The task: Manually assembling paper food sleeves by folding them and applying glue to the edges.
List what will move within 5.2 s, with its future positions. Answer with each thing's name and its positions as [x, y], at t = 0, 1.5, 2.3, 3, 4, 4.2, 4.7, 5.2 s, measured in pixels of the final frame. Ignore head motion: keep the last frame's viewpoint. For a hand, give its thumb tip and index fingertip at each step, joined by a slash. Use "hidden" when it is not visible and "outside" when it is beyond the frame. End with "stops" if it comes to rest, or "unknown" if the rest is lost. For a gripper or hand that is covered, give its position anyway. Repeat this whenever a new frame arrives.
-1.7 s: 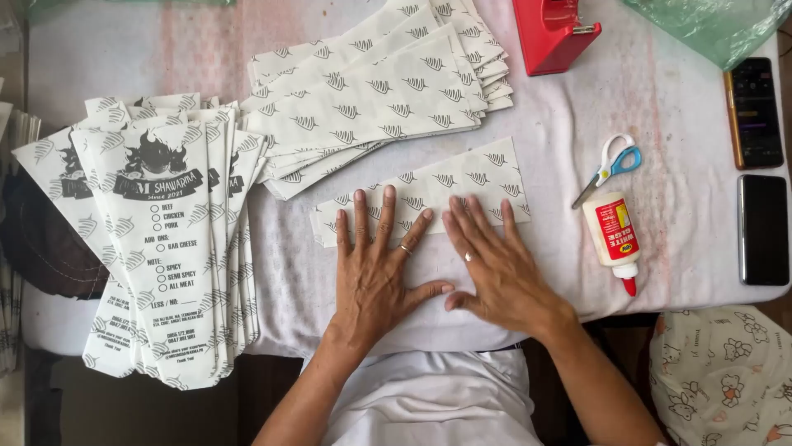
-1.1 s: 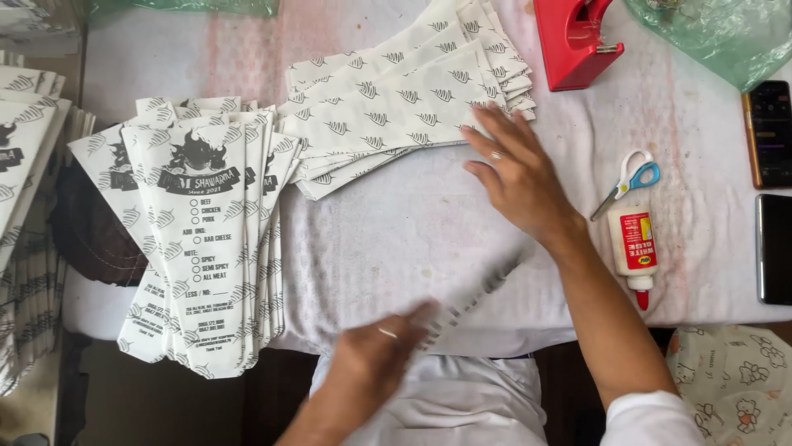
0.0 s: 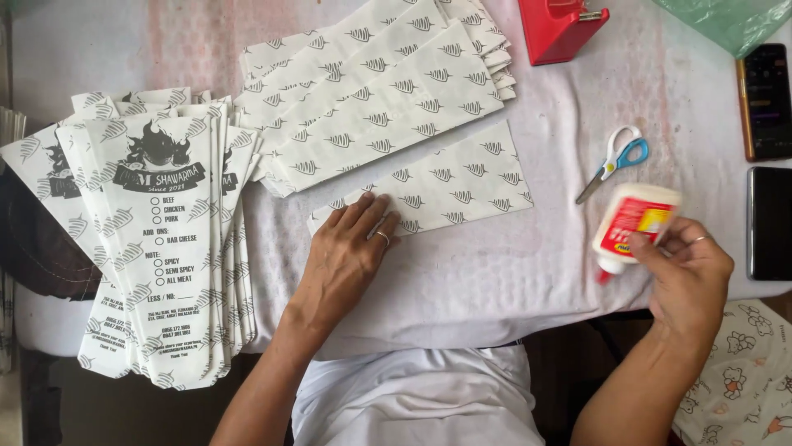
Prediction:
white glue bottle with red cap: [635, 227] [466, 219] [625, 224] [618, 224] stops
left hand: [394, 235]/[395, 215] [369, 188]/[363, 202] [387, 233]/[394, 200] [402, 225]/[393, 197] [398, 230]/[417, 201] [400, 230]/[419, 201] [436, 224]/[443, 204] [370, 230]/[346, 207]
right hand: [631, 238]/[655, 225] [469, 224]/[497, 204] [636, 216]/[675, 193] [486, 209]/[476, 184] [466, 176]/[448, 157] [519, 135]/[515, 107] [453, 197]/[463, 132] [452, 213]/[465, 129]

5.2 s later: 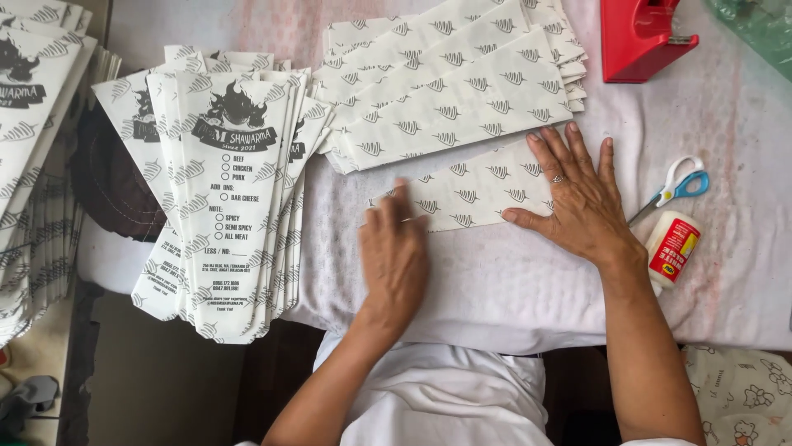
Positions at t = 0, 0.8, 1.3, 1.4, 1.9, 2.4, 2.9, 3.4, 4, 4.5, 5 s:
white glue bottle with red cap: [669, 250] [669, 250] [669, 250] [669, 250] [669, 250] [669, 250] [669, 250] [662, 256] [591, 241] [697, 247] [577, 233]
printed paper sleeve: [468, 190] [475, 183] [474, 179] [474, 179] [472, 187] [470, 306] [213, 199] stops
printed paper sleeve: [455, 102] [455, 102] [455, 102] [455, 102] [455, 102] [449, 108] [497, 213] [500, 201] [505, 203] [510, 197] [501, 192]
left hand: [423, 219]/[403, 194] [445, 218]/[443, 173] [446, 215]/[446, 171] [446, 214]/[447, 170] [497, 297]/[495, 227] [412, 331]/[435, 317] [187, 204]/[172, 185] [456, 239]/[463, 216] [443, 200]/[438, 203] [444, 195]/[441, 199] [441, 187]/[434, 192]
right hand: [505, 217]/[532, 136] [544, 176]/[595, 119] [550, 163]/[596, 116] [551, 163]/[597, 117] [555, 162]/[598, 116] [515, 145]/[503, 107] [551, 246]/[514, 221] [643, 263]/[678, 245] [573, 251]/[616, 239] [691, 246]/[741, 247] [566, 236]/[610, 227]

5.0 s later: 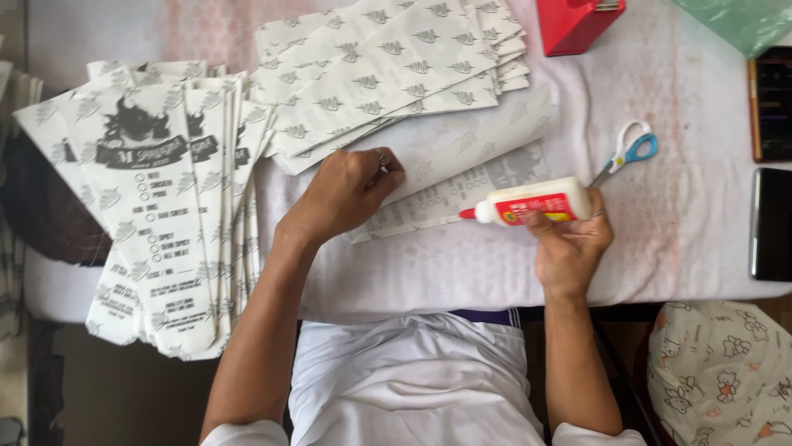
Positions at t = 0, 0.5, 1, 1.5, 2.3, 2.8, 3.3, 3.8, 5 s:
white glue bottle with red cap: [532, 206] [426, 214] [628, 211] stops
printed paper sleeve: [452, 173] [454, 166] [449, 181] [450, 183] [444, 186] [444, 184] [449, 181] [447, 184] [442, 191]
left hand: [391, 175]/[386, 181] [394, 174]/[394, 171] [417, 220]/[426, 203] [430, 218]/[432, 185] [377, 236]/[385, 235] [380, 233]/[387, 232] [387, 234]/[405, 225] [395, 238]/[405, 232] [465, 228]/[451, 225]
right hand: [523, 210]/[563, 197] [425, 224]/[453, 198] [634, 204]/[660, 177] [512, 191]/[503, 167] [511, 191]/[502, 166] [511, 195]/[501, 168] [518, 198]/[516, 200] [519, 198]/[519, 205] [472, 193]/[485, 134]

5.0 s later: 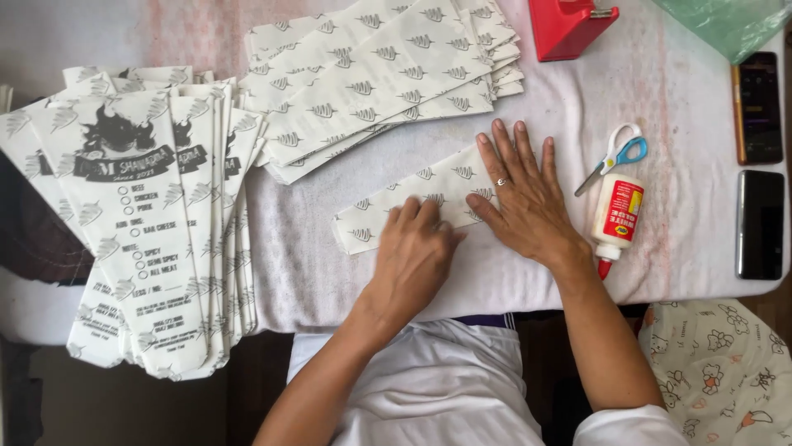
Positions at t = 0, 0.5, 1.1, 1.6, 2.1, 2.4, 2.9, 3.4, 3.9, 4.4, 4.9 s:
white glue bottle with red cap: [618, 218] [618, 218] [618, 218] [618, 218] [618, 218] [618, 218] [630, 212] [536, 205] [629, 196] [483, 209] [538, 197]
printed paper sleeve: [436, 196] [431, 196] [442, 186] [438, 226] [181, 222] [152, 220] stops
printed paper sleeve: [377, 82] [377, 82] [377, 82] [377, 82] [374, 102] [436, 183] [451, 180] [457, 179] [456, 176] [446, 161] [443, 178]
left hand: [460, 232]/[445, 229] [369, 227]/[350, 197] [421, 239]/[426, 192] [439, 331]/[434, 267] [144, 259]/[101, 249] [306, 231]/[305, 208] [402, 227]/[401, 214] [382, 189]/[379, 197] [381, 186]/[379, 190] [371, 173]/[367, 180] [393, 207]/[381, 218]
right hand: [466, 197]/[479, 138] [471, 212]/[503, 128] [518, 167]/[560, 111] [528, 180]/[559, 134] [419, 116]/[401, 112] [466, 222]/[470, 193] [621, 230]/[635, 220] [519, 224]/[552, 200] [608, 206]/[655, 190] [471, 223]/[501, 203] [552, 214]/[580, 178]

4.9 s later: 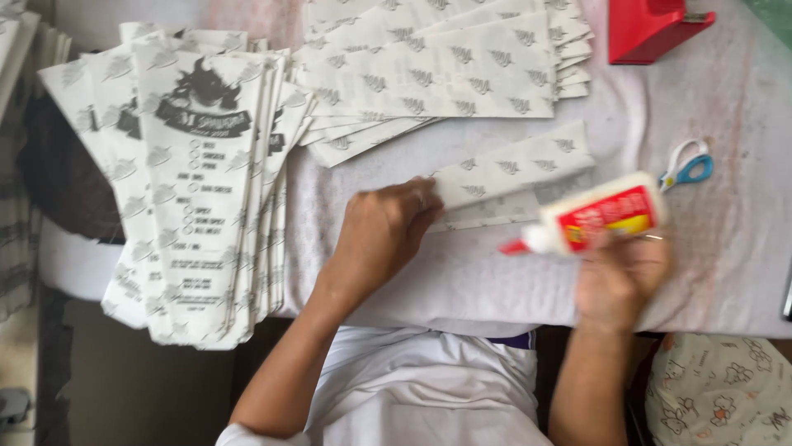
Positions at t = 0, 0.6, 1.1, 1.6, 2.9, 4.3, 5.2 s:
white glue bottle with red cap: [594, 218] [712, 231] stops
printed paper sleeve: [495, 186] [495, 183] [490, 178] [488, 181] [484, 186] [483, 177] [298, 219]
left hand: [434, 206]/[421, 216] [444, 226]/[448, 215] [442, 225]/[448, 213] [413, 229]/[416, 224] [407, 247]/[436, 229] [452, 227]/[458, 179] [241, 236]/[209, 215]
right hand: [599, 233]/[634, 199] [581, 212]/[569, 213] [571, 207]/[565, 199] [570, 202]/[568, 199] [573, 205]/[567, 123] [572, 181]/[622, 115] [506, 107]/[472, 83]

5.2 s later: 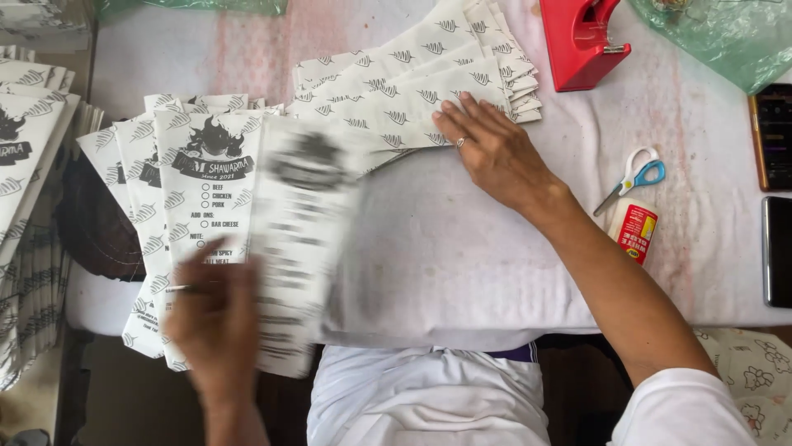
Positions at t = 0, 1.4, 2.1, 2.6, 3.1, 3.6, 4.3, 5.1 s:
white glue bottle with red cap: [632, 235] [553, 235] [606, 230] [446, 240] [637, 247] stops
printed paper sleeve: [297, 242] [210, 229] stops
printed paper sleeve: [415, 111] [484, 205] [481, 200] [477, 193] [459, 207] [465, 206] [468, 209] [444, 217]
left hand: [248, 260]/[220, 243] [409, 212]/[408, 214] [409, 208]/[405, 209] [405, 205]/[405, 205] [413, 244]/[429, 225] [430, 245]/[435, 226] [429, 246]/[438, 224] [383, 255]/[379, 213]
right hand: [472, 133]/[439, 116] [539, 249]/[574, 233] [601, 237]/[639, 227] [444, 255]/[469, 235] [645, 235]/[660, 221] [525, 234]/[518, 222] [515, 186]/[520, 153] [480, 231]/[512, 150]

